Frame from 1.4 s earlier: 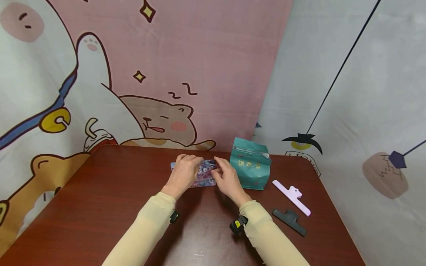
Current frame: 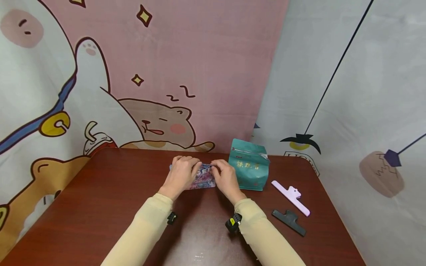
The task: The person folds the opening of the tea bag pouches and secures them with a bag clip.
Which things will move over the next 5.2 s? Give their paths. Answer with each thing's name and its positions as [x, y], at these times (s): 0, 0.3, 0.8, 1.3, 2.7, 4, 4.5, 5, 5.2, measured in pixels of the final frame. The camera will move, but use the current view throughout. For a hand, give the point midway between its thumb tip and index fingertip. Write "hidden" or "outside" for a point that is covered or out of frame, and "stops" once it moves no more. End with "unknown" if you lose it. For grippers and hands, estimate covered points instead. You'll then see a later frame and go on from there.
left hand: [205, 163] [203, 165] [203, 167] [202, 168] [206, 167] [205, 168] [199, 167] stops

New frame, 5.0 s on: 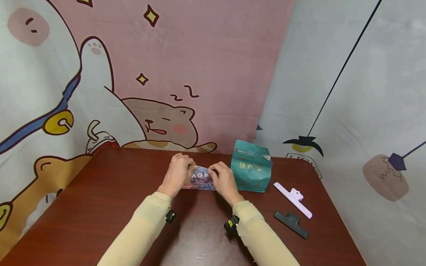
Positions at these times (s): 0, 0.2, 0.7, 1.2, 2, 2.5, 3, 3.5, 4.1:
right hand: [213, 170] [213, 170] [213, 171] [215, 171] [215, 172] [218, 173] [224, 176] [233, 181] [243, 187]

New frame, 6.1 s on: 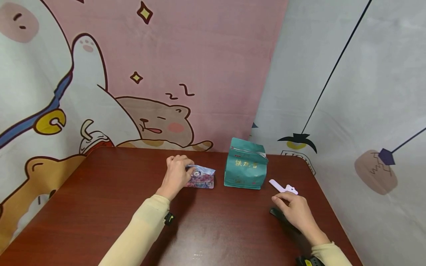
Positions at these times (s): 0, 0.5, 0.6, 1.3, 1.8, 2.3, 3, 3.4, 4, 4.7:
black bag clip: [285, 220] [285, 220] [285, 220] [285, 220] [285, 219] [285, 219] [285, 217] [285, 217] [281, 213] [271, 208]
right hand: [278, 199] [285, 202] [286, 203] [289, 208] [291, 211] [291, 212] [286, 208] [285, 208] [283, 207] [274, 203]

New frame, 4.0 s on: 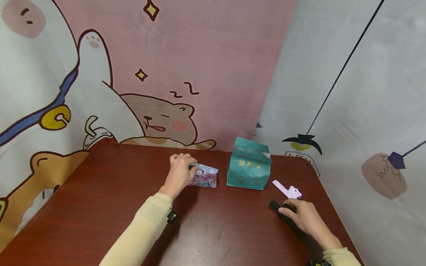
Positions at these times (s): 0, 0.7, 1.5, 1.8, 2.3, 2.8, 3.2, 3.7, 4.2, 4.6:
black bag clip: [285, 215] [276, 210] [267, 203] [264, 200] [256, 194] [249, 188] [242, 185] [237, 181] [232, 177] [228, 175]
right hand: [286, 208] [278, 204] [269, 196] [266, 193] [259, 189] [251, 185] [245, 181] [237, 177] [233, 173] [230, 171]

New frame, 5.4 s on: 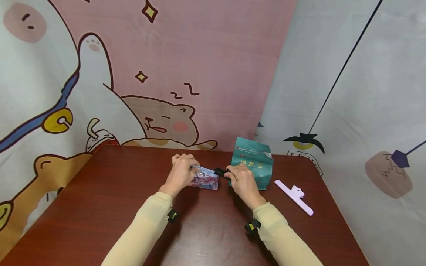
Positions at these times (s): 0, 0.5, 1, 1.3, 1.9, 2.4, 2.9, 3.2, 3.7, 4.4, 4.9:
black bag clip: [228, 176] [226, 176] [224, 175] [222, 175] [220, 174] [217, 174] [216, 173] stops
right hand: [229, 173] [228, 174] [226, 173] [226, 173] [223, 172] [222, 171] [220, 170] stops

